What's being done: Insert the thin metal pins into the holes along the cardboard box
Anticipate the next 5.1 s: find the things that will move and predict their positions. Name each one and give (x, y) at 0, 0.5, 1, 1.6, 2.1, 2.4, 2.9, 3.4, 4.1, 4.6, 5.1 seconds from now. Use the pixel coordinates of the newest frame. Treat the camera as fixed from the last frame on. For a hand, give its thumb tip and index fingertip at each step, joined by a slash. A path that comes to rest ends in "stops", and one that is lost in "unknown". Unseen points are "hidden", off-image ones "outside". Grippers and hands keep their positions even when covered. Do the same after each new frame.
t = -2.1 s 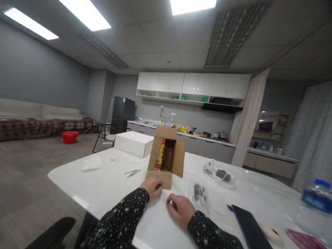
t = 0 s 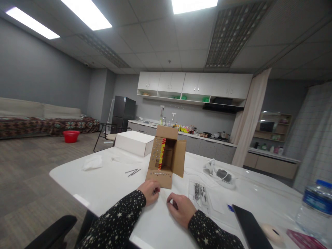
left hand: (156, 194)/(158, 195) (156, 190)/(159, 192) (158, 185)/(160, 183) (160, 182)/(162, 173) (160, 180)/(162, 176) (158, 180)/(160, 179) (158, 179)/(160, 176) (158, 176)/(160, 175) (155, 176)/(158, 174) (154, 176)/(156, 175) (156, 175)/(160, 172)

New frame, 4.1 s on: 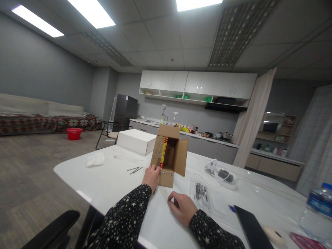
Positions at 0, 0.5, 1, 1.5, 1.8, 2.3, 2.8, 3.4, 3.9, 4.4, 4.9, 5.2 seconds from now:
left hand: (157, 174)/(160, 172) (156, 174)/(158, 173) (158, 172)/(163, 171) (162, 181)/(165, 180) (162, 184)/(165, 184) (162, 189)/(164, 188) (163, 192)/(163, 192) (164, 190)/(163, 191) (162, 180)/(164, 178) stops

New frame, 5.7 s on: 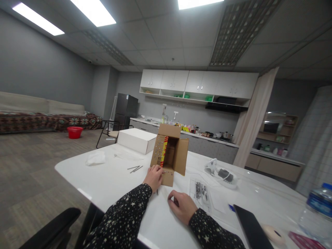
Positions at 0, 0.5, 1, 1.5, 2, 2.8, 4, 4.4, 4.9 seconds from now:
left hand: (160, 176)/(164, 174) (157, 175)/(162, 173) (157, 174)/(160, 172) (157, 174)/(160, 172) (159, 172)/(162, 172) (162, 181)/(166, 182) (163, 193)/(164, 192) (164, 190)/(163, 192) (164, 189)/(162, 191)

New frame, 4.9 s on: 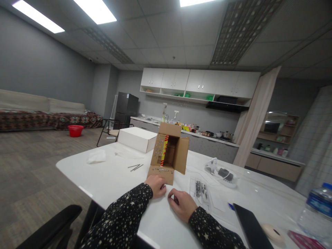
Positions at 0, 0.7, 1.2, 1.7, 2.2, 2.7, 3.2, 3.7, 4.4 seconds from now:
left hand: (164, 188)/(162, 190) (164, 179)/(165, 178) (164, 179)/(166, 175) (163, 179)/(165, 175) (163, 178)/(164, 175) (161, 175)/(162, 172) (160, 174)/(161, 172) (160, 174)/(161, 174) (162, 179)/(164, 177)

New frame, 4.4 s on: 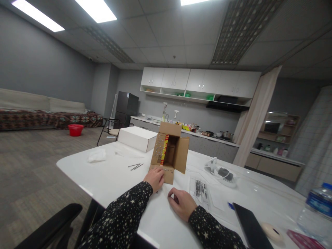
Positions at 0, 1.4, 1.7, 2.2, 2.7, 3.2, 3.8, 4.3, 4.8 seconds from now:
left hand: (162, 178)/(164, 176) (161, 176)/(165, 175) (162, 176)/(165, 176) (162, 176)/(165, 175) (161, 173)/(165, 172) (160, 170)/(163, 169) (160, 172)/(162, 169) (159, 171)/(163, 168) (159, 171)/(166, 166)

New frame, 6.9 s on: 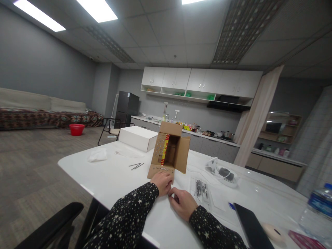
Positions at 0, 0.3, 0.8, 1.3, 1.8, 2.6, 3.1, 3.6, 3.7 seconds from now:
left hand: (169, 184)/(171, 184) (166, 177)/(169, 173) (166, 177)/(168, 172) (165, 176)/(167, 173) (165, 175)/(167, 173) (162, 171)/(166, 168) (161, 170)/(165, 168) (161, 171)/(164, 170) (161, 172)/(164, 171)

